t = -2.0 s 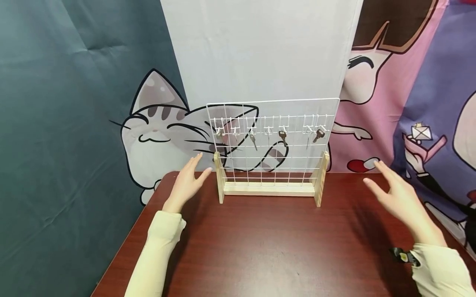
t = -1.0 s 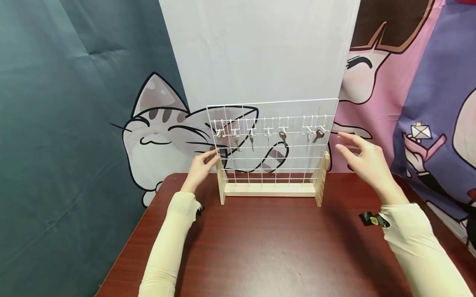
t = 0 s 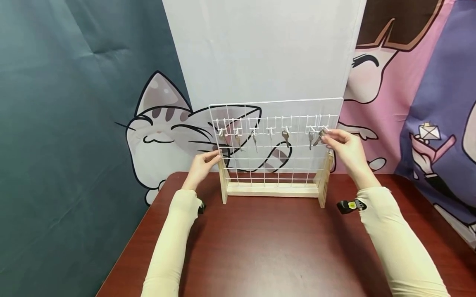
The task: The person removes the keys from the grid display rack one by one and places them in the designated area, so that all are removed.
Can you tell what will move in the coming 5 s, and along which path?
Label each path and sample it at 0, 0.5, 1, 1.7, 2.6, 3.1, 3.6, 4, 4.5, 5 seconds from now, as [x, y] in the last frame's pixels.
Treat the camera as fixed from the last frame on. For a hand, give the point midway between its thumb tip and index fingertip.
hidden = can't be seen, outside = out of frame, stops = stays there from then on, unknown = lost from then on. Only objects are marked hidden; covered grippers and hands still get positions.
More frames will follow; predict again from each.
silver key: [320, 137] [326, 140] [327, 137] [326, 143] [278, 172] [269, 187] [260, 190] [253, 198] [244, 209] [238, 219]
right hand: [323, 133] [328, 135] [330, 133] [328, 138] [276, 166] [263, 181] [257, 186] [251, 193] [243, 205] [236, 216]

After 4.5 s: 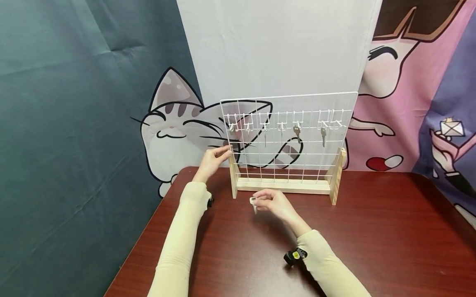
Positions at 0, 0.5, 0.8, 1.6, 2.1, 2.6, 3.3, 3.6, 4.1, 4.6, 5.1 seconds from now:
silver key: [254, 204] [247, 214] [246, 219] stops
right hand: [253, 200] [246, 211] [244, 216] [244, 220] [244, 220] [245, 219] [277, 200] [296, 190] [315, 182] [330, 159] [334, 144]

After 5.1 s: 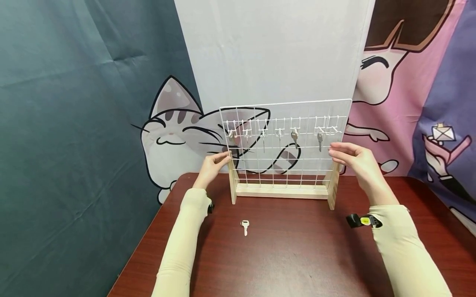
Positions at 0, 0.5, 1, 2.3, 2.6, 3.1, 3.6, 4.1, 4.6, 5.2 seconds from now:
silver key: [320, 140] [319, 141] [314, 142] [321, 143] [325, 142] [329, 140] [323, 150] [315, 158] [305, 165] [299, 177]
right hand: [330, 149] [322, 139] [315, 139] [321, 142] [324, 140] [327, 138] [321, 149] [313, 158] [304, 164] [297, 174]

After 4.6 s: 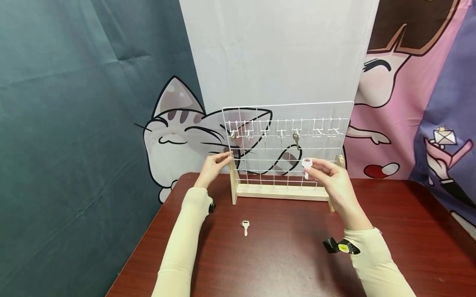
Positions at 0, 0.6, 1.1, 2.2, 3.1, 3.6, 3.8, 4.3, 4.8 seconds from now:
silver key: [306, 167] [300, 178] [291, 190] [262, 220] [256, 225] stops
right hand: [305, 165] [298, 175] [289, 186] [261, 216] [256, 224] [256, 224] [256, 225] [257, 225] [266, 221]

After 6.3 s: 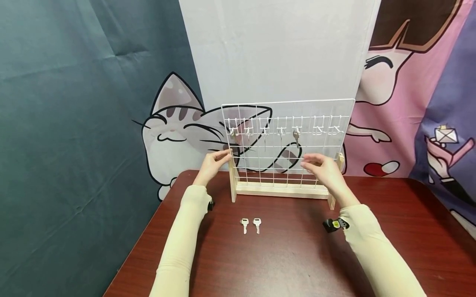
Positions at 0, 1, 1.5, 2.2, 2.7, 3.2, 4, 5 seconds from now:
silver key: [296, 137] [297, 141] [305, 142] [301, 143] [300, 155] [293, 176] [281, 204] [269, 221]
right hand: [301, 160] [295, 139] [305, 138] [299, 139] [299, 153] [292, 173] [278, 199] [267, 218]

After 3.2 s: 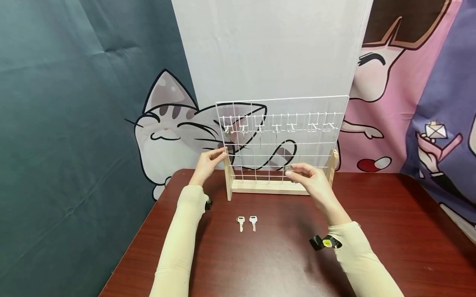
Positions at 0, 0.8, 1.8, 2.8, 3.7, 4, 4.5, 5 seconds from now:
silver key: [289, 173] [277, 201] [265, 219] stops
right hand: [288, 170] [274, 197] [263, 216] [262, 220] [263, 222] [263, 221] [263, 220] [271, 216]

